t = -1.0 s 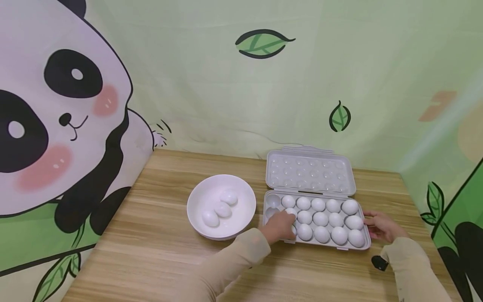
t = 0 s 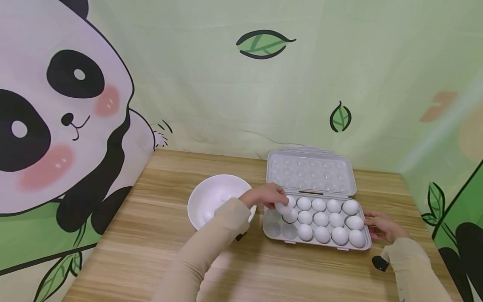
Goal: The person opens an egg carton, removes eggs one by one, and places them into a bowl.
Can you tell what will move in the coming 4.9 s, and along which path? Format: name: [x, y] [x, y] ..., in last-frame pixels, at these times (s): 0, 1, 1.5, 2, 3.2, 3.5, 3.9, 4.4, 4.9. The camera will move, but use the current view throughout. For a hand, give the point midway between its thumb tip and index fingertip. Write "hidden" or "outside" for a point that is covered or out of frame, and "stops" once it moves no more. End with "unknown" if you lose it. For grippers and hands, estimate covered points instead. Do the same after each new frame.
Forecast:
white egg: [283, 206] [246, 193] [239, 201] [237, 206] stops
left hand: [279, 199] [245, 188] [240, 194] [239, 198] [238, 200] [238, 200] [236, 198] [240, 188] [275, 191]

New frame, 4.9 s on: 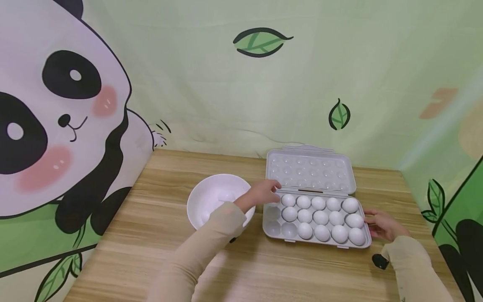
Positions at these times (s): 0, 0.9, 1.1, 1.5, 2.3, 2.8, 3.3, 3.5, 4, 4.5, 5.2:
white egg: [290, 214] [292, 214] [292, 214] [292, 213] [290, 208] [275, 183] [249, 179] [242, 185] [225, 187] [215, 194] hidden
left hand: [274, 190] [284, 209] [285, 208] [286, 209] [286, 199] [272, 179] [247, 176] [241, 181] [225, 186] [219, 191] [215, 192]

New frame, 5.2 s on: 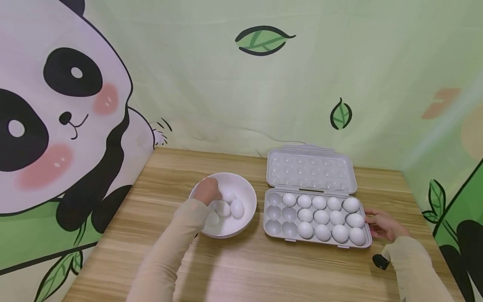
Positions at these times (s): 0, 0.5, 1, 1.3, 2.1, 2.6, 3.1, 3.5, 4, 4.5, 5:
left hand: [216, 191] [217, 194] [218, 195] [218, 196] [244, 172] [278, 185] [284, 192] [285, 194] [285, 195] [285, 194] [283, 189]

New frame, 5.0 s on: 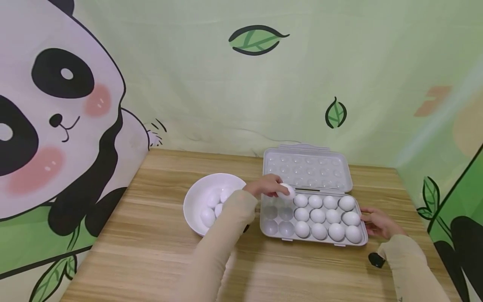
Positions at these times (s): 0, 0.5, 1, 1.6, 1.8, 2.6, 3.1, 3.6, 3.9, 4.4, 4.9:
white egg: [286, 191] [262, 184] [240, 198] [230, 211] [231, 216] [233, 220] stops
left hand: [279, 189] [256, 182] [237, 194] [229, 209] [229, 212] [229, 216] [230, 214] [229, 214] [229, 214] [244, 199] [278, 212]

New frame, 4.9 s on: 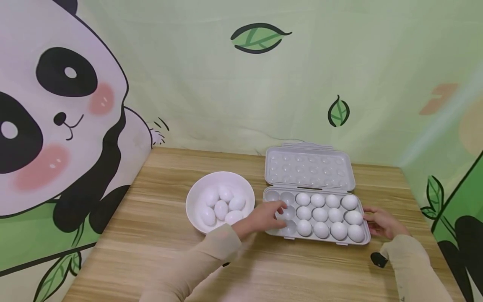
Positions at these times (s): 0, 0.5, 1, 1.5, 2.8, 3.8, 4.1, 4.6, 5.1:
white egg: [304, 228] [304, 227] [305, 227] [305, 227] [267, 196] [221, 211] [222, 213] [221, 219] [220, 222]
left hand: [280, 211] [296, 220] [298, 224] [298, 224] [263, 194] [225, 204] [223, 209] [220, 214] [219, 217]

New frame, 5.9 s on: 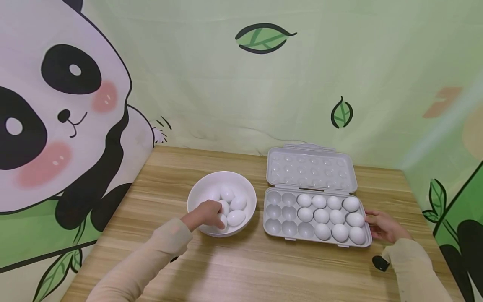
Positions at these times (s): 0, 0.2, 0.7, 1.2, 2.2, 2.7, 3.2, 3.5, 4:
white egg: [305, 214] [305, 214] [305, 214] [305, 214] [306, 214] [307, 214] [304, 208] [300, 194] [280, 174]
left hand: [221, 217] [221, 216] [232, 201] [274, 196] [297, 211] [298, 211] [297, 205] [294, 192] [275, 173]

